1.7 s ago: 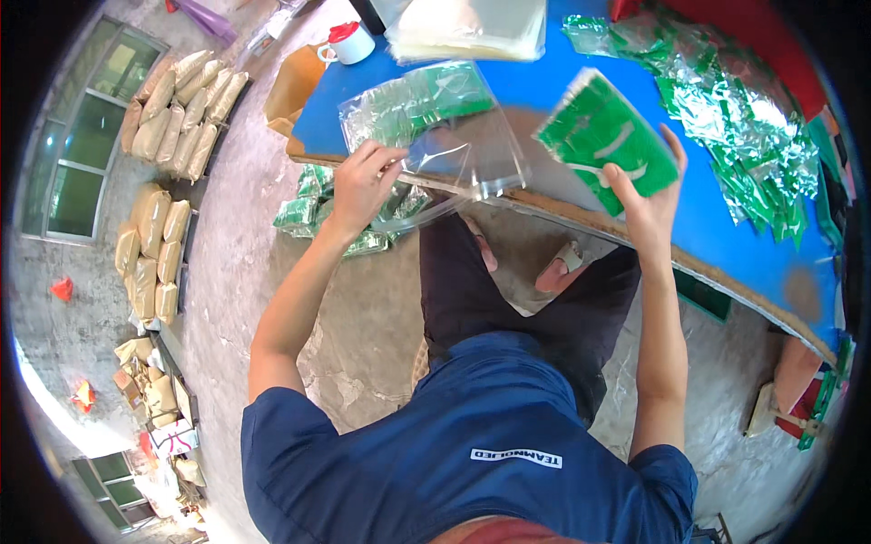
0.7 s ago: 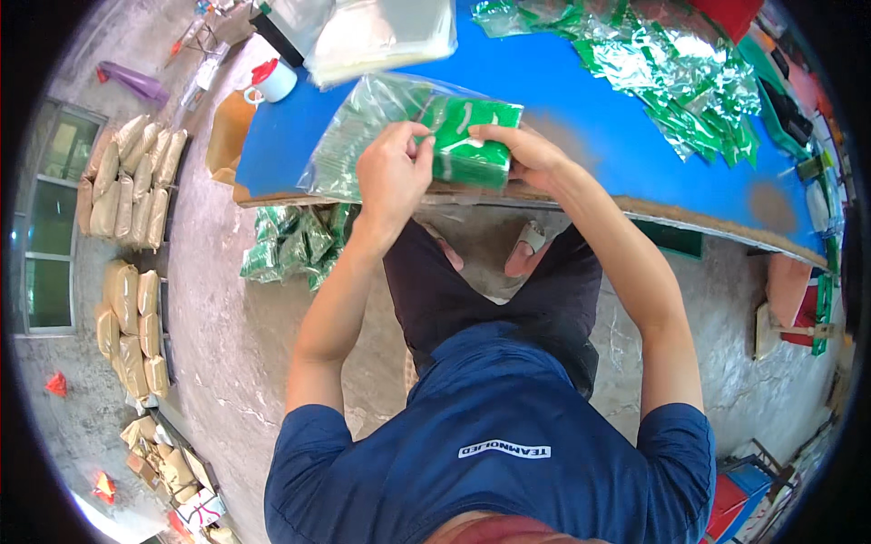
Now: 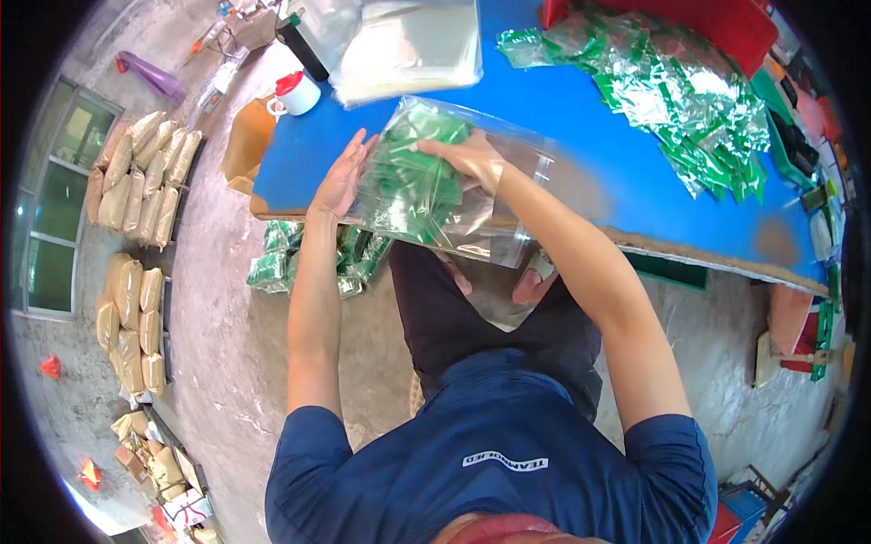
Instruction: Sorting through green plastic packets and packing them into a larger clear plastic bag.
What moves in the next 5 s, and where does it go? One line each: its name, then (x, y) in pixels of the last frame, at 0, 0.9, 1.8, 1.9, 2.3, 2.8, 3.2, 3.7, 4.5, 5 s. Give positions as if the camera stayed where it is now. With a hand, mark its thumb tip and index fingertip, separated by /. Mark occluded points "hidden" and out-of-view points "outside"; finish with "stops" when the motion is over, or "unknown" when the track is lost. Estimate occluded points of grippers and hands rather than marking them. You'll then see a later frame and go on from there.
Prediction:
large clear plastic bag: (446, 184) (462, 183) (465, 204) (482, 208) (447, 179) (441, 183) (441, 183) (441, 183) (441, 183) (383, 166)
stack of green packets: (425, 156) (439, 139) (444, 141) (465, 138) (450, 128) (435, 130) (435, 130) (435, 130) (435, 130) (394, 122)
heap of loose green packets: (674, 95) (674, 95) (674, 95) (674, 95) (674, 95) (659, 87) (667, 99) (671, 116) (675, 139) (647, 137)
left hand: (358, 150)/(359, 135) (399, 161)/(389, 131) (417, 167)/(412, 131) (436, 166)/(432, 125) (447, 189)/(463, 144) (567, 63)/(527, 41) (612, 134)/(590, 89) (610, 186)/(599, 124) (517, 133)/(463, 88) (375, 136)/(342, 108)
right hand: (419, 149)/(456, 138) (454, 178)/(461, 175) (444, 222)/(437, 222) (465, 248)/(449, 250) (598, 172)/(597, 160) (630, 41)/(653, 29) (648, 80)/(643, 54) (656, 62)/(672, 46) (631, 156)/(651, 132) (576, 147)/(604, 125)

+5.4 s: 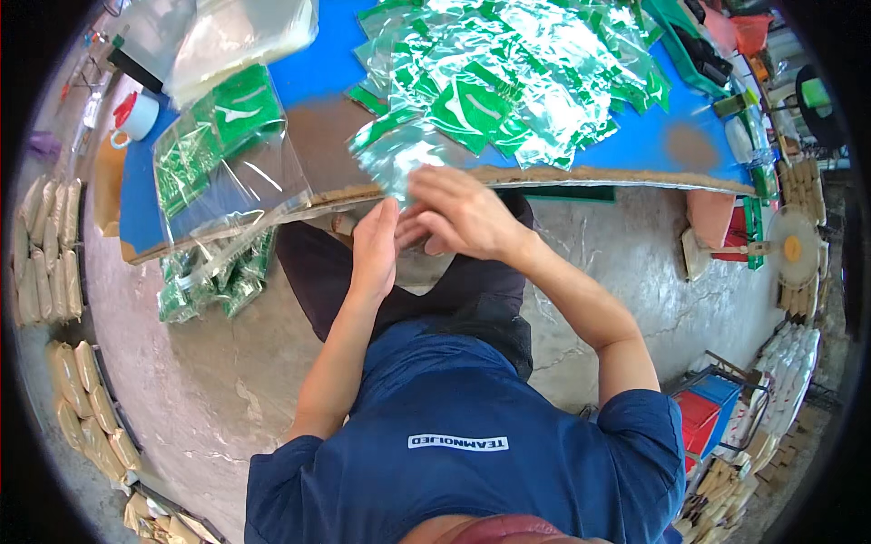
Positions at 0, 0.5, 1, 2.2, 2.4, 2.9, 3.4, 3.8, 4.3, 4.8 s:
stack of green-edged clear packets: (401, 156) (343, 187) (376, 182) (334, 221) (352, 219) (344, 210) (354, 205) (333, 130) (365, 111) (358, 130)
green plastic packet: (470, 113) (416, 149) hidden hidden hidden hidden hidden hidden hidden hidden
green plastic packet: hidden hidden hidden (389, 154) (372, 205) hidden hidden hidden hidden hidden
green plastic packet: hidden hidden hidden hidden hidden (412, 159) (384, 158) hidden hidden hidden
left hand: (383, 198)/(410, 199) (355, 217)/(363, 208) (372, 208)/(376, 194) (350, 246)/(353, 216) (366, 229)/(375, 205) (366, 232)/(347, 206) (368, 231)/(349, 206) (352, 169)/(296, 136) (376, 142)/(336, 94) (369, 164)/(363, 141)
right hand: (430, 213)/(424, 181) (440, 174)/(440, 153) (437, 148)/(440, 129) (414, 179)/(416, 161) (393, 178)/(397, 173) (430, 186)/(425, 156) (421, 168)/(413, 167) (378, 164)/(389, 118) (377, 140)/(399, 99) (383, 158)/(391, 112)

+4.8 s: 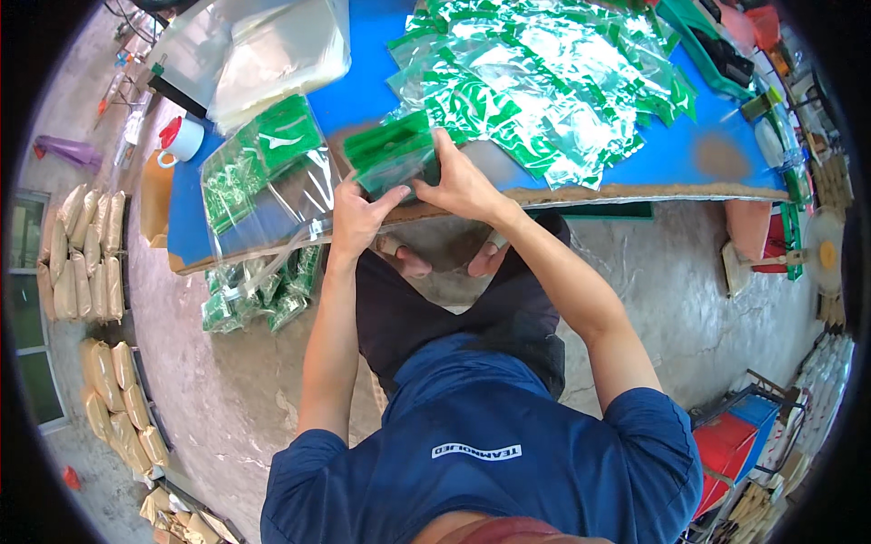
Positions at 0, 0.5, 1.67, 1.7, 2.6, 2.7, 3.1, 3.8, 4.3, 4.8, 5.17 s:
stack of green-edged clear packets: (392, 156) (378, 155) (387, 219) (383, 221) (374, 230) (368, 237) (384, 226) (408, 218) (396, 222) (404, 227) (399, 223)
green plastic packet: hidden hidden hidden hidden (418, 86) (398, 114) (412, 188) hidden hidden hidden hidden
green plastic packet: hidden hidden hidden hidden hidden hidden hidden hidden hidden (524, 145) (504, 149)
left hand: (403, 189)/(397, 166) (392, 177)/(386, 161) (404, 258)/(399, 231) (401, 259)/(397, 233) (393, 251)/(392, 229) (386, 256)/(383, 231) (390, 251)/(390, 226) (409, 250)/(413, 223) (391, 255)/(396, 230) (406, 259)/(409, 233) (404, 254)/(403, 229)
right hand: (416, 182)/(423, 138) (410, 202)/(418, 139) (443, 151)/(444, 126) (449, 151)/(452, 124) (408, 123)/(412, 104) (404, 154)/(409, 132) (454, 105)/(472, 79) (453, 149)/(454, 127) (458, 168)/(465, 146) (453, 194)/(449, 167) (479, 201)/(487, 163)

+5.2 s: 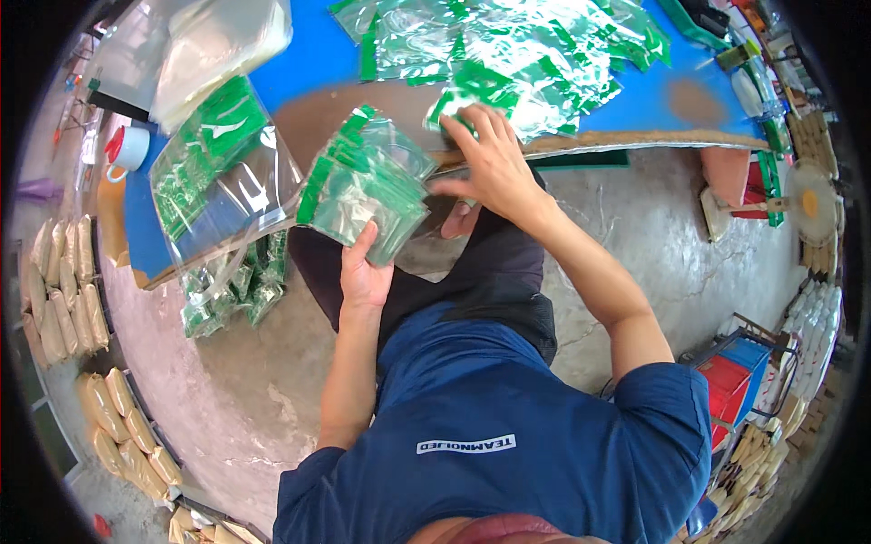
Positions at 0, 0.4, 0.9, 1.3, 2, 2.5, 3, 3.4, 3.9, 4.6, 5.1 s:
stack of green-edged clear packets: (362, 194) (375, 194) (381, 191) (367, 202) (363, 209) (358, 210) (334, 220) (351, 202) (330, 216) (333, 209) (342, 216)
green plastic packet: (470, 102) (404, 117) hidden hidden hidden hidden hidden hidden hidden hidden hidden
green plastic packet: hidden hidden (430, 123) (390, 154) hidden hidden hidden hidden hidden hidden hidden
green plastic packet: hidden hidden hidden hidden (476, 123) (409, 131) (353, 157) hidden hidden hidden hidden
green plastic packet: hidden hidden hidden hidden hidden hidden hidden hidden (376, 123) (365, 125) (333, 155)
left hand: (372, 227)/(368, 200) (362, 241)/(386, 200) (381, 229)/(383, 198) (365, 243)/(369, 211) (354, 254)/(362, 221) (355, 249)/(359, 213) (341, 257)/(337, 223) (351, 243)/(353, 215) (325, 265)/(338, 232) (334, 248)/(330, 216) (346, 250)/(345, 218)
right hand: (447, 161)/(452, 119) (441, 149)/(434, 143) (438, 174)/(438, 153) (457, 132)/(477, 103) (444, 182)/(444, 133) (438, 196)/(424, 195) (414, 184)/(414, 116) (373, 139)/(372, 98) (388, 183)/(378, 154) (394, 152)/(370, 142) (402, 183)/(379, 156)

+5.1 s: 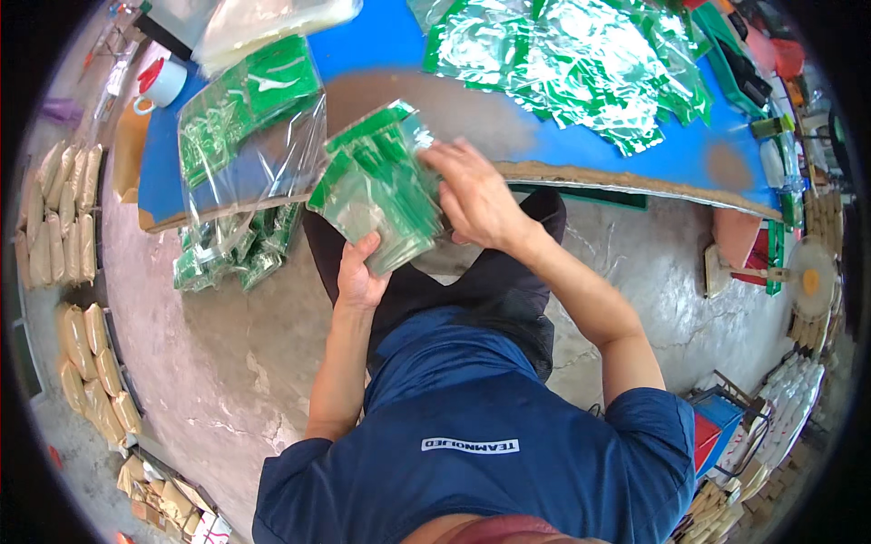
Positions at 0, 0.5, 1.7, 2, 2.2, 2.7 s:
stack of green-edged clear packets: (374, 201) (384, 195) (381, 189) (387, 187) (368, 199) (368, 192)
green plastic packet: hidden (479, 38) (436, 117) hidden hidden hidden
green plastic packet: hidden hidden hidden (488, 71) (452, 113) (412, 145)
left hand: (373, 236)/(376, 204) (363, 241)/(383, 211) (365, 236)/(391, 202) (366, 244)/(390, 203) (343, 256)/(365, 218) (356, 243)/(365, 210)
right hand: (445, 182)/(430, 151) (445, 79)/(463, 51) (457, 167)/(455, 144) (452, 103)/(463, 93) (458, 142)/(444, 123) (422, 113)/(420, 103)

